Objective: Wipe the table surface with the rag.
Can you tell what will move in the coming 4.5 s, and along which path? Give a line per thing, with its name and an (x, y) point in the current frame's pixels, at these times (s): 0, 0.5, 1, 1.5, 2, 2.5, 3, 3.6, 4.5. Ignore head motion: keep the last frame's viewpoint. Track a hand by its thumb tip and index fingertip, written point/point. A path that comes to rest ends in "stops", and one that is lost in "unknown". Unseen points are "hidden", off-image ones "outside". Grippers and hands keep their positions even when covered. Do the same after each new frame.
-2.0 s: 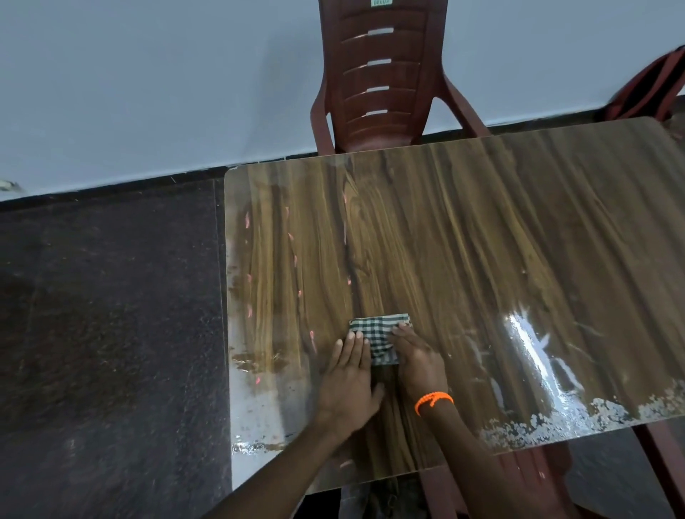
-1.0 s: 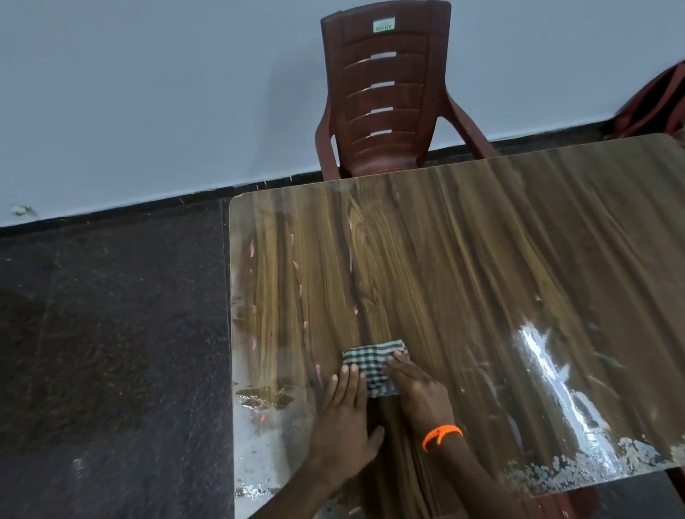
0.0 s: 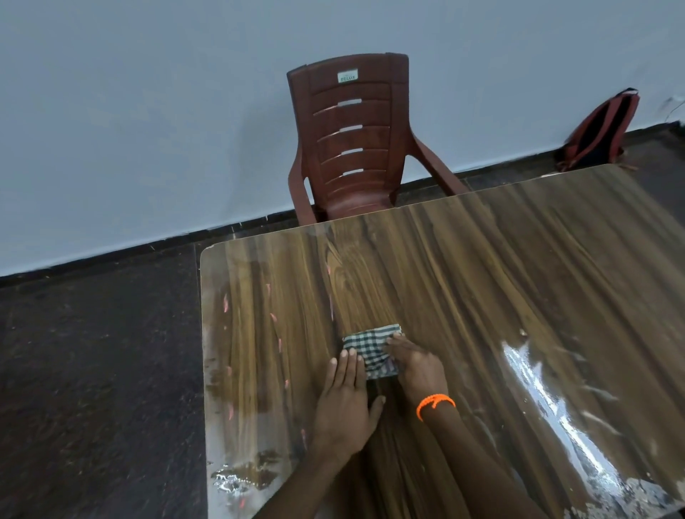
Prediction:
green and white checkered rag: (372, 351) (361, 367) (338, 328) (362, 307) (362, 311) (335, 281) (352, 237) (323, 255) (296, 265)
left hand: (381, 394)/(354, 357) (371, 423)/(343, 387) (346, 367)/(323, 331) (364, 337)/(343, 310) (364, 342)/(346, 310) (336, 304)/(320, 278) (351, 255)/(337, 233) (331, 280)/(308, 253) (307, 290)/(281, 267)
right hand: (397, 365)/(383, 349) (389, 379)/(371, 364) (361, 341)/(347, 328) (380, 324)/(369, 309) (385, 327)/(370, 312) (354, 294)/(342, 283) (367, 245)/(357, 237) (343, 267)/(331, 256) (318, 274)/(306, 265)

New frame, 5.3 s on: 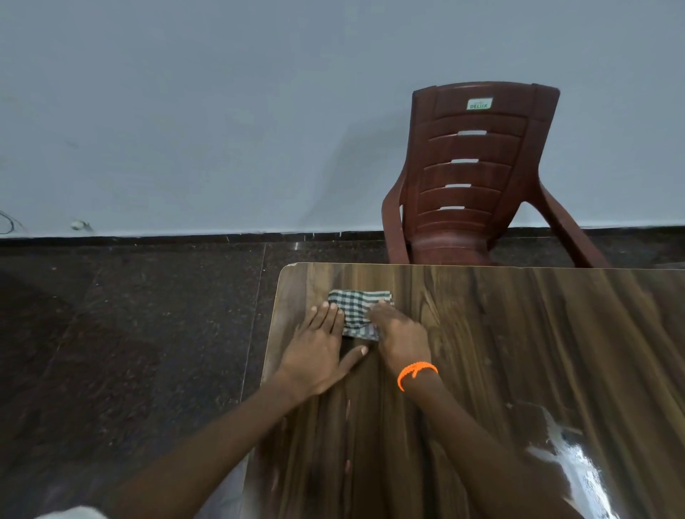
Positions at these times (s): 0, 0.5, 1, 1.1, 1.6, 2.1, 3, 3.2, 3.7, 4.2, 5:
green and white checkered rag: (359, 312) (393, 322) (360, 379) (376, 392) (359, 392) (397, 446) (389, 503) outside outside outside outside
left hand: (363, 346)/(338, 308) (404, 357)/(373, 312) (354, 434)/(341, 375) (374, 446)/(357, 386) (346, 432)/(335, 378) (387, 502)/(372, 435) outside/(358, 495) outside/(323, 509) outside outside outside
right hand: (382, 331)/(367, 317) (410, 343)/(399, 327) (384, 404)/(368, 386) (405, 419)/(387, 396) (378, 415)/(367, 404) (424, 472)/(407, 446) outside/(398, 512) outside outside outside outside

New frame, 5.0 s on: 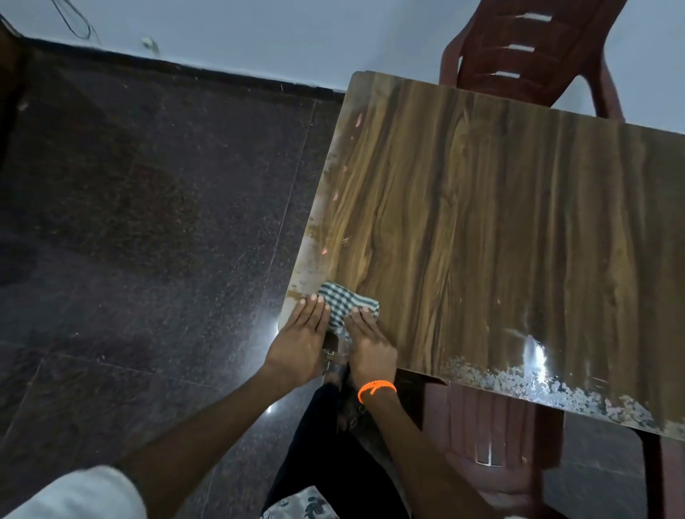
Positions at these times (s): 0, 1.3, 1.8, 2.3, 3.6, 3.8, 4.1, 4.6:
green and white checkered rag: (345, 308) (347, 290) (312, 328) (329, 256) (343, 237) (349, 208) (330, 208) (356, 175)
left hand: (326, 354)/(318, 315) (332, 328)/(324, 289) (299, 384)/(290, 339) (321, 290)/(309, 254) (317, 261)/(325, 235) (327, 228)/(331, 207) (310, 233)/(314, 210) (332, 196)/(341, 175)
right hand: (358, 341)/(345, 324) (361, 313)/(350, 294) (331, 356)/(314, 336) (345, 283)/(330, 264) (353, 258)/(347, 240) (355, 232)/(351, 212) (335, 226)/(330, 214) (361, 193)/(359, 180)

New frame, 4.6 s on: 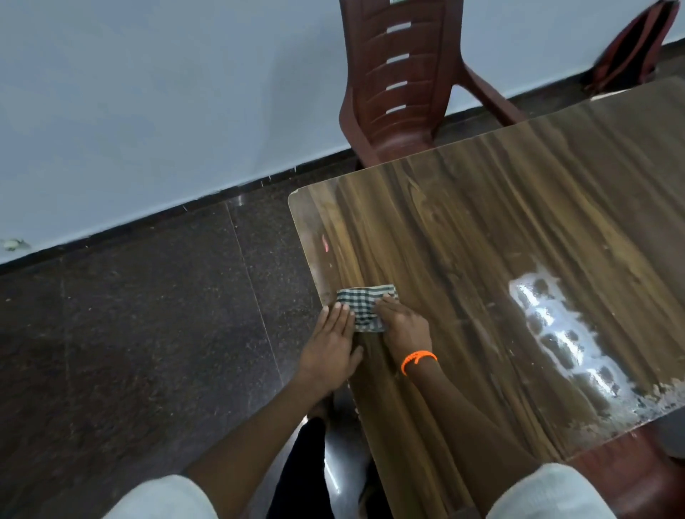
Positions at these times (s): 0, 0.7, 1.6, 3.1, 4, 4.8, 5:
green and white checkered rag: (366, 308) (364, 279) (333, 243) (352, 191) (307, 215) (356, 308) (370, 345)
left hand: (360, 348)/(348, 313) (356, 311)/(345, 284) (327, 265)/(315, 243) (343, 211)/(336, 192) (302, 243)/(293, 221) (355, 345)/(340, 310) (369, 385)/(352, 346)
right hand: (384, 325)/(373, 313) (381, 298)/(369, 283) (348, 262)/(336, 249) (367, 210)/(357, 195) (325, 227)/(313, 216) (380, 325)/(362, 312) (395, 361)/(377, 347)

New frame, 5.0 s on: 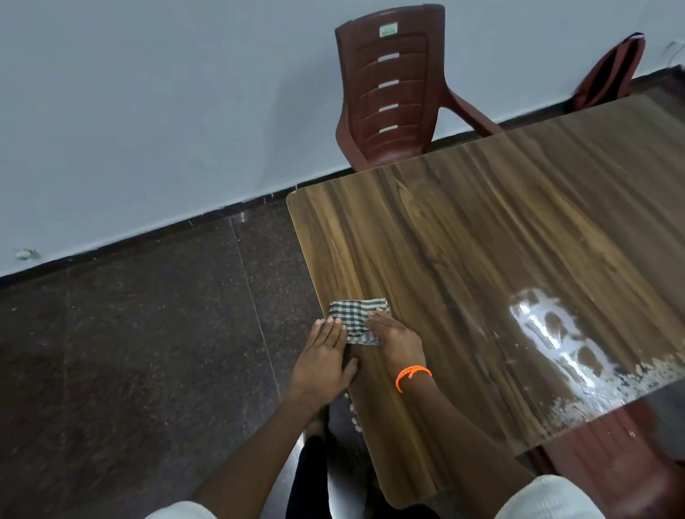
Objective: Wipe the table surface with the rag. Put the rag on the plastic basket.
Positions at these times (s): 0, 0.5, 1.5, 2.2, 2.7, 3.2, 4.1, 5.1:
green and white checkered rag: (359, 321) (384, 414) (404, 474) outside outside outside outside outside
left hand: (357, 357)/(342, 323) (380, 467)/(364, 416) (391, 452)/(367, 476) outside outside outside outside outside
right hand: (382, 338)/(365, 324) (410, 444)/(392, 420) (430, 477)/(444, 500) outside outside unknown

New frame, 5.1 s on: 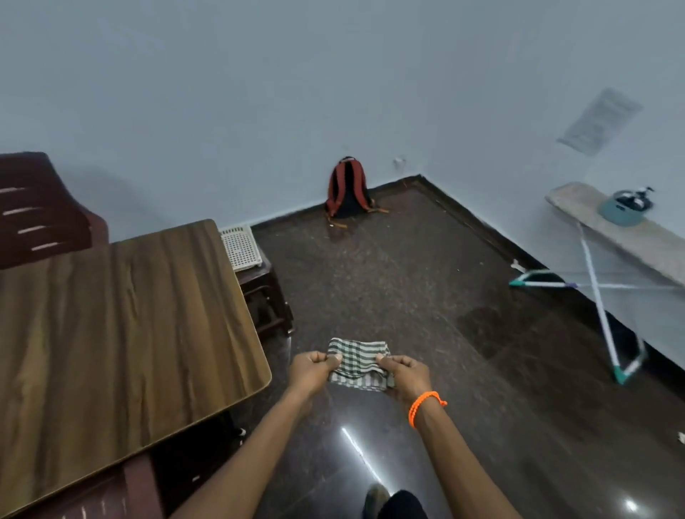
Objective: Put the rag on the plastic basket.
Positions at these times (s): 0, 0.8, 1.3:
green and white checkered rag: (359, 364) (297, 223) (256, 200)
left hand: (342, 362)/(339, 371) (284, 226)/(286, 233) (248, 207)/(249, 211)
right hand: (373, 361)/(378, 365) (305, 215)/(310, 221) (261, 191)/(266, 194)

